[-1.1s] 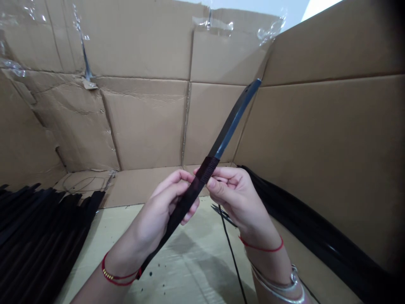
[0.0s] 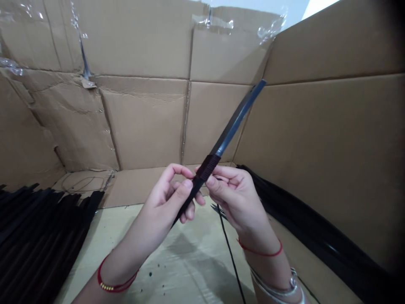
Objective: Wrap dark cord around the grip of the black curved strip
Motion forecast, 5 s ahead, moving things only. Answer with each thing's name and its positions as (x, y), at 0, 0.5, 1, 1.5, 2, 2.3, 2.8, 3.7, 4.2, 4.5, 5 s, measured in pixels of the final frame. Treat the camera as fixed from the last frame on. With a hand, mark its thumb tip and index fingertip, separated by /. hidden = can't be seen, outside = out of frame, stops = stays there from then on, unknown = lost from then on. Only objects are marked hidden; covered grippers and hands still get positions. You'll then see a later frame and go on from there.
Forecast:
black curved strip: (201, 178) (199, 174) (197, 176) (199, 176) (193, 177) (194, 177) (192, 175) (193, 175) (188, 174) (190, 174) (195, 173)
dark cord: (223, 228) (222, 228) (221, 229) (233, 238) (228, 231) (228, 230) (226, 229) (211, 233) (211, 237) (211, 234) (214, 230)
left hand: (194, 177)/(194, 179) (198, 189)/(198, 185) (189, 176)/(191, 189) (193, 177)/(202, 194) (192, 178)/(200, 193) (210, 191)/(206, 189) (195, 186)/(198, 197) (200, 189)/(203, 200) (190, 177)/(195, 206) (189, 176)/(197, 202) (193, 193)/(184, 177)
right hand: (201, 176)/(195, 167) (201, 171)/(197, 163) (205, 178)/(198, 174) (195, 178)/(193, 169) (197, 176)/(198, 184) (198, 176)/(204, 180) (203, 178)/(192, 172) (204, 173)/(197, 173) (195, 178)/(192, 177) (198, 177)/(194, 176) (207, 174)/(202, 181)

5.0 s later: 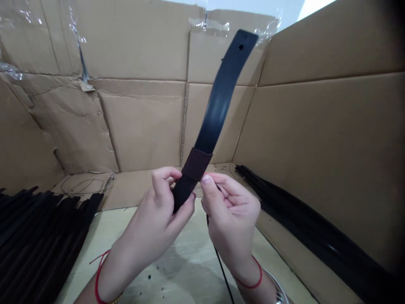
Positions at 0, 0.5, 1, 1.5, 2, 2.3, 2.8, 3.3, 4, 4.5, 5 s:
black curved strip: (192, 174) (198, 170) (198, 170) (193, 169) (200, 174) (192, 170) (196, 171) (196, 175) (202, 176) (198, 172) (206, 182)
dark cord: (209, 231) (212, 228) (211, 227) (209, 225) (230, 246) (217, 226) (223, 230) (226, 229) (220, 230) stops
left hand: (190, 195)/(181, 179) (190, 196)/(205, 185) (197, 195)/(193, 200) (195, 193)/(174, 197) (196, 186)/(194, 193) (185, 179)/(193, 188) (188, 180)/(198, 197) (184, 179)/(200, 215) (192, 186)/(210, 212) (193, 192)/(191, 191) (187, 183)/(208, 204)
right hand: (203, 175)/(198, 182) (209, 174)/(204, 178) (209, 170)/(205, 175) (199, 173)/(194, 169) (201, 172)/(202, 182) (199, 173)/(187, 172) (193, 176)/(195, 170) (201, 179)/(202, 179) (200, 184)/(189, 184) (196, 176)/(193, 180) (207, 192)/(195, 181)

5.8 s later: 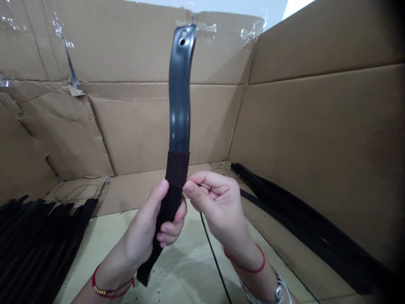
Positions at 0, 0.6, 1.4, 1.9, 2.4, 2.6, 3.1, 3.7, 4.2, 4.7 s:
black curved strip: (176, 179) (178, 181) (178, 173) (183, 173) (189, 172) (188, 169) (177, 168) (185, 173) (178, 169) (172, 175)
dark cord: (205, 228) (198, 230) (201, 228) (205, 228) (207, 226) (207, 225) (200, 227) (202, 225) (201, 224) (195, 226)
left hand: (172, 178)/(177, 220) (154, 174)/(186, 208) (183, 181)/(183, 193) (178, 179)/(181, 200) (183, 189)/(166, 164) (181, 190)/(182, 173) (169, 183)/(172, 180) (178, 181)/(183, 180) (174, 181)/(185, 184) (163, 172)/(178, 196)
right hand: (177, 181)/(185, 192) (181, 182)/(170, 182) (179, 180)/(170, 181) (181, 178)/(174, 177) (188, 171)/(182, 172) (186, 171)/(186, 171) (181, 175)/(175, 168) (182, 176)/(175, 170) (183, 176)/(174, 166) (176, 176)/(168, 172)

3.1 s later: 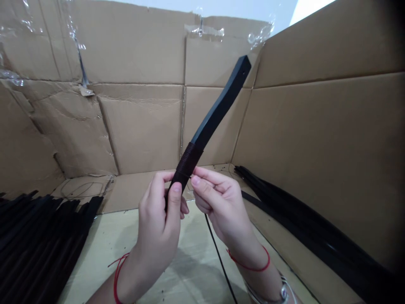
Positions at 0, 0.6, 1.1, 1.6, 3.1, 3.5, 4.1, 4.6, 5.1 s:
black curved strip: (185, 170) (194, 174) (187, 171) (181, 176) (202, 173) (191, 172) (191, 175) (193, 172) (193, 172)
dark cord: (209, 228) (212, 226) (211, 225) (204, 227) (223, 230) (224, 226) (213, 229) (208, 227) (218, 260)
left hand: (178, 183)/(181, 181) (187, 182)/(191, 181) (184, 182)/(194, 185) (172, 173)/(186, 197) (190, 187)/(200, 188) (189, 186)/(200, 198) (184, 179)/(196, 213) (188, 185)/(181, 169) (187, 196)/(190, 183)
right hand: (190, 176)/(184, 169) (192, 178)/(184, 171) (192, 178)/(183, 167) (186, 177)/(177, 173) (195, 179)/(189, 173) (199, 174)/(192, 178) (190, 186)/(177, 182) (190, 179)/(179, 171) (192, 177)/(194, 199)

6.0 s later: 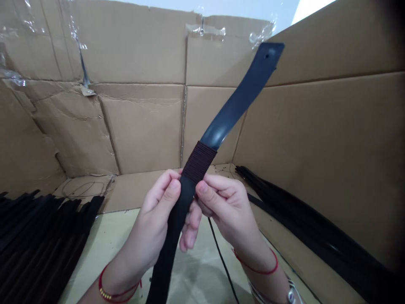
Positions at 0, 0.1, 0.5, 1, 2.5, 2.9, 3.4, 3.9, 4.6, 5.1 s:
black curved strip: (193, 173) (197, 181) (192, 172) (192, 179) (191, 170) (197, 170) (195, 183) (186, 175) (184, 180) (187, 180)
dark cord: (212, 230) (211, 232) (214, 228) (211, 224) (220, 224) (222, 225) (225, 234) (228, 241) (228, 245) (226, 233)
left hand: (179, 178)/(189, 190) (181, 180)/(196, 189) (197, 185)/(197, 190) (182, 181)/(201, 223) (185, 178)/(199, 194) (192, 182)/(198, 186) (183, 193)/(196, 224) (180, 172)/(190, 198) (177, 173)/(191, 209) (181, 181)/(188, 213)
right hand: (195, 182)/(183, 186) (197, 189)/(180, 179) (187, 176)/(186, 182) (195, 181)/(178, 181) (198, 171)/(194, 180) (193, 175)/(186, 177) (199, 196)/(183, 183) (183, 183)/(180, 185) (181, 185)/(185, 184) (193, 183)/(196, 186)

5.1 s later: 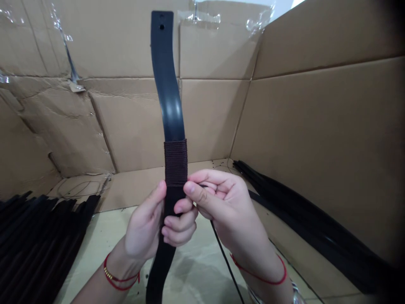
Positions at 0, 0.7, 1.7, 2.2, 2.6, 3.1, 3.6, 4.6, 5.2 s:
black curved strip: (177, 177) (171, 176) (176, 178) (181, 170) (180, 174) (176, 167) (185, 171) (187, 169) (179, 168)
dark cord: (215, 232) (204, 237) (211, 234) (212, 224) (208, 226) (224, 244) (207, 228) (225, 239) (229, 242)
left hand: (170, 179)/(178, 212) (165, 176)/(174, 210) (167, 177)/(172, 216) (172, 170)/(192, 207) (167, 172)/(180, 221) (173, 169)/(179, 206) (178, 177)/(194, 211) (190, 182)/(190, 192) (175, 173)/(181, 206)
right hand: (181, 180)/(186, 183) (174, 182)/(177, 180) (179, 180)/(181, 177) (184, 173)/(181, 174) (178, 180)/(171, 176) (186, 175)/(181, 174) (174, 182)/(169, 179) (178, 176)/(176, 177) (187, 172)/(182, 174)

